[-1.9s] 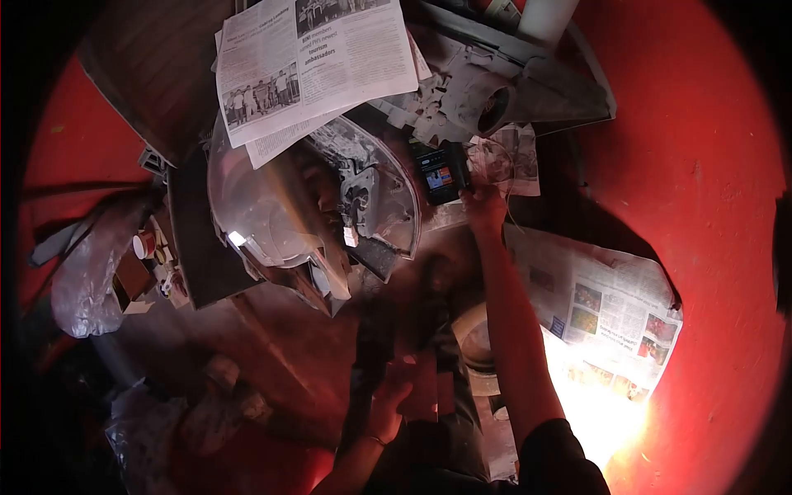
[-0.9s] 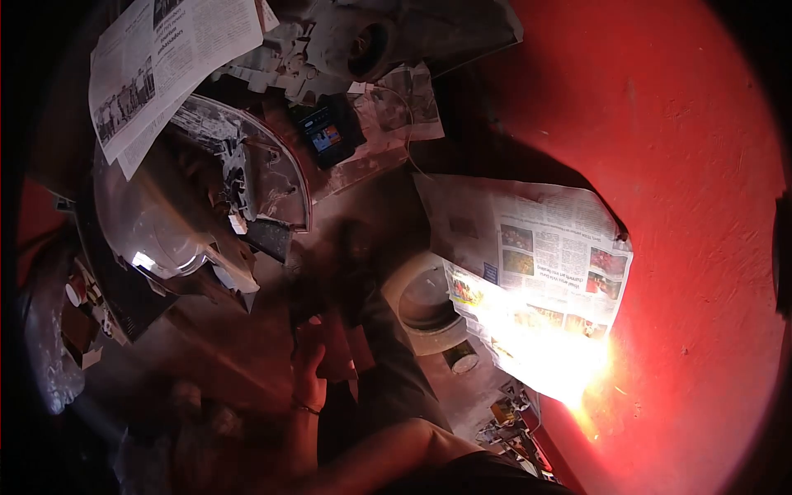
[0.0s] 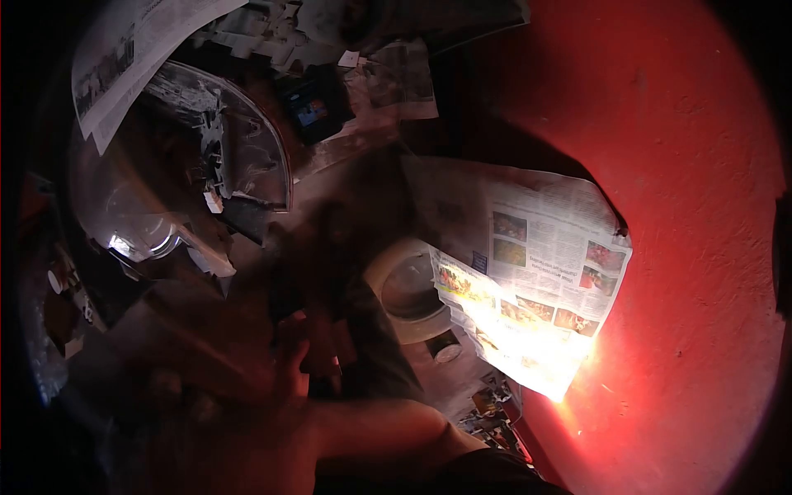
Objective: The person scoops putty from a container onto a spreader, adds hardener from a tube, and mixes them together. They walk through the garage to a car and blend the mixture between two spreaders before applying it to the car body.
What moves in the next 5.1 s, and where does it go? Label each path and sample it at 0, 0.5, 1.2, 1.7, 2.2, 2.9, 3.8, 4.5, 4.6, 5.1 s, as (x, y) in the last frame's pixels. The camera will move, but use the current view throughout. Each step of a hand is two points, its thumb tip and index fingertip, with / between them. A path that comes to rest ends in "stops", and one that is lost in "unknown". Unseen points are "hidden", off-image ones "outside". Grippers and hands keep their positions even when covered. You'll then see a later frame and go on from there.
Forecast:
left hand: (303, 346)/(297, 323) (303, 340)/(299, 317) (299, 335)/(297, 319) (302, 339)/(301, 324) (300, 344)/(298, 327) (319, 336)/(319, 315) (320, 338)/(319, 322) (314, 345)/(311, 331) (314, 346)/(312, 332) (309, 345)/(303, 328)
right hand: outside/(144, 494) (363, 113)/(370, 103) (355, 107)/(362, 97) (337, 98)/(346, 81) (355, 113)/(368, 106) outside (419, 339)/(403, 279) (337, 111)/(350, 98) (336, 107)/(349, 95) (332, 102)/(349, 91)

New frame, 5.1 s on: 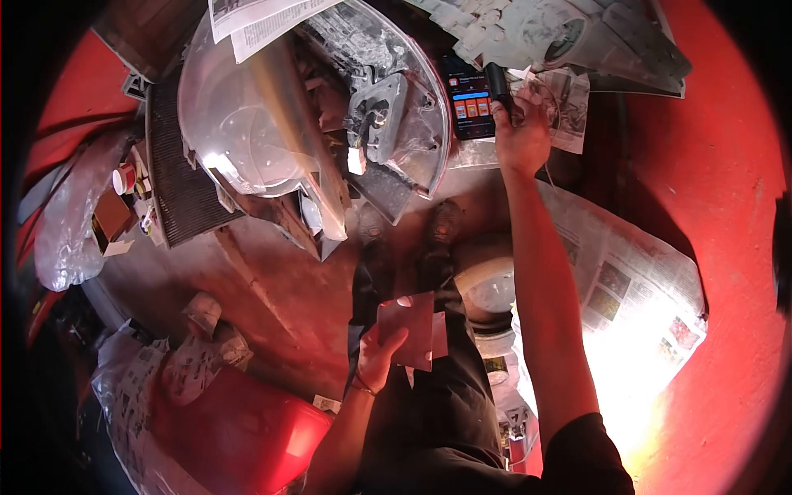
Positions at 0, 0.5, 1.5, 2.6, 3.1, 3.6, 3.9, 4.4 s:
large metal spreader with putty dab: (406, 330) (415, 334) outside outside outside outside outside (314, 393)
small metal spreader: (438, 335) (458, 330) outside outside outside outside (503, 437) (350, 389)
left hand: (405, 331)/(402, 312) (410, 345)/(409, 318) outside outside outside outside outside (309, 400)/(302, 378)
right hand: (500, 106)/(518, 102) (482, 350)/(462, 330) outside outside outside outside (499, 436)/(503, 385) (485, 114)/(478, 73)

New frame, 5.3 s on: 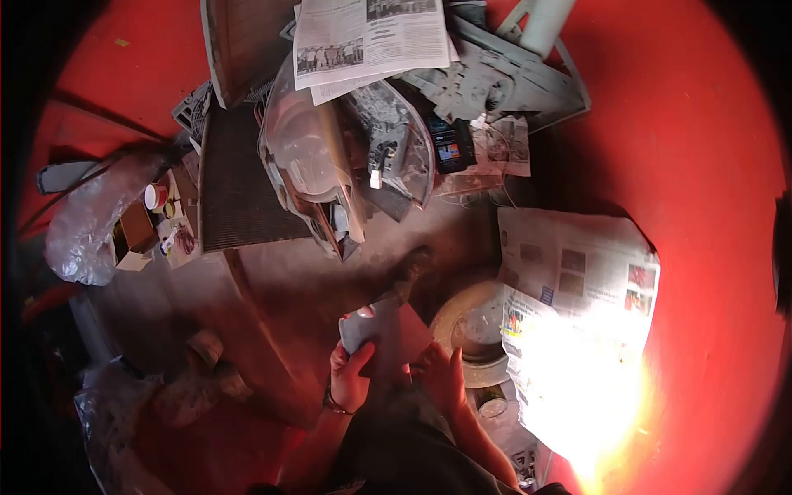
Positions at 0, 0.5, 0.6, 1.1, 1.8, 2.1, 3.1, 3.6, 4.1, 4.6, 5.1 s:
large metal spreader with putty dab: (375, 339) (471, 449) (478, 451) (398, 349) (379, 326) (392, 328) outside (545, 475) (555, 447) (564, 417) (547, 388)
small metal spreader: (413, 334) (500, 444) (511, 447) (423, 349) (410, 319) (424, 322) outside (558, 484) (563, 460) (568, 434) (544, 405)
left hand: (369, 349)/(368, 324) (460, 455)/(469, 425) (467, 457)/(478, 426) (391, 352)/(395, 331) (375, 328)/(377, 314) (388, 335)/(390, 319) outside/(553, 479) unknown
right hand: (457, 344)/(429, 330) (502, 444)/(491, 424) (532, 441)/(514, 417) (469, 201)/(466, 172) (452, 150)/(446, 124) (463, 284)/(458, 272) unknown

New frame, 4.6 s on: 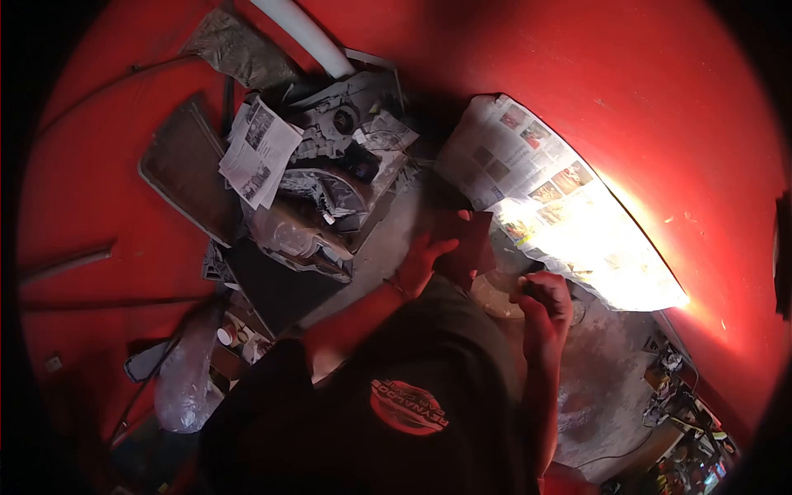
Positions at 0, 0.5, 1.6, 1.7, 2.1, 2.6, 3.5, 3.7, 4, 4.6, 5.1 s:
large metal spreader with putty dab: (458, 245) (458, 241) (590, 383) (601, 397) (630, 443) (658, 441) (691, 417) (694, 412) (693, 419) (669, 465) (668, 460)
small metal spreader: (484, 256) (481, 255) (579, 395) (590, 409) (623, 454) (635, 465) (681, 435) (687, 431) (680, 440) (675, 457) (681, 451)
left hand: (454, 241)/(462, 219) (447, 246)/(452, 225) (590, 386)/(597, 369) unknown
right hand: (527, 298)/(533, 281) (441, 461)/(390, 426) unknown

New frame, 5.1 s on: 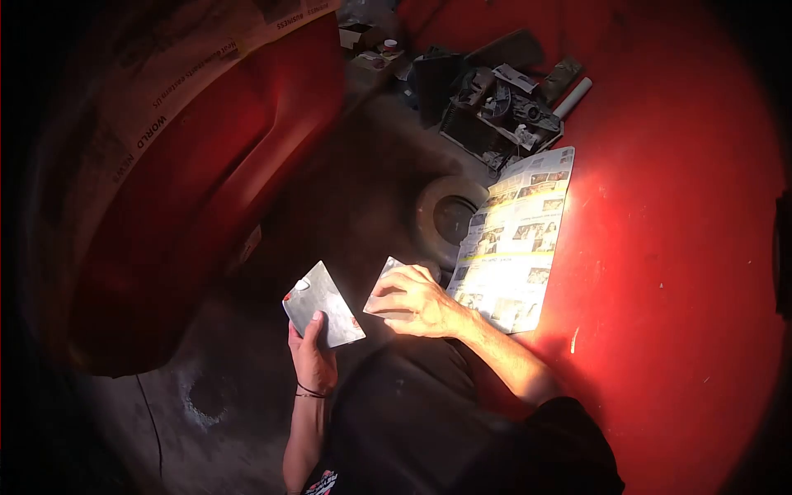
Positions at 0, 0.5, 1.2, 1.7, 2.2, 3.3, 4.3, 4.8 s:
large metal spreader with putty dab: (322, 307) (375, 173) (450, 72) (468, 60) (495, 51) (490, 81) stops
small metal spreader: (387, 287) (421, 188) (472, 106) (485, 74) (508, 59) (497, 87) stops
left hand: (318, 315)/(310, 300) (372, 175)/(361, 163) (449, 70)/(448, 73) (468, 57)/(468, 62) (495, 50)/(493, 51) (490, 78)/(487, 81) (483, 77)/(479, 80) (483, 78)/(480, 81)
right hand: (393, 324)/(373, 310) (417, 212)/(408, 199) (465, 111)/(467, 102) (479, 74)/(482, 70) (505, 59)/(506, 55) (512, 123)/(515, 126) (514, 126)/(514, 125) (515, 129)/(514, 129)

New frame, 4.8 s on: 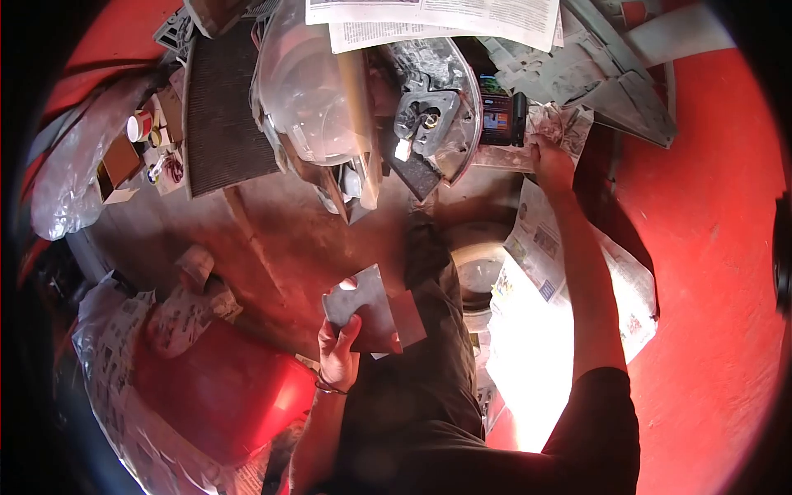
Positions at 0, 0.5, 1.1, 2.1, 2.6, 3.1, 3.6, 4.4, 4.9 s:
large metal spreader with putty dab: (363, 312) (364, 314) (350, 387) (236, 492) outside outside outside outside outside
small metal spreader: (405, 321) (409, 322) (415, 341) outside outside outside outside outside outside
left hand: (353, 320)/(350, 297) (355, 323)/(351, 299) (336, 401)/(328, 361) outside/(225, 482) outside outside outside outside outside
right hand: (535, 148)/(532, 137) (529, 144)/(529, 136) (391, 367)/(393, 339) outside outside outside outside outside outside

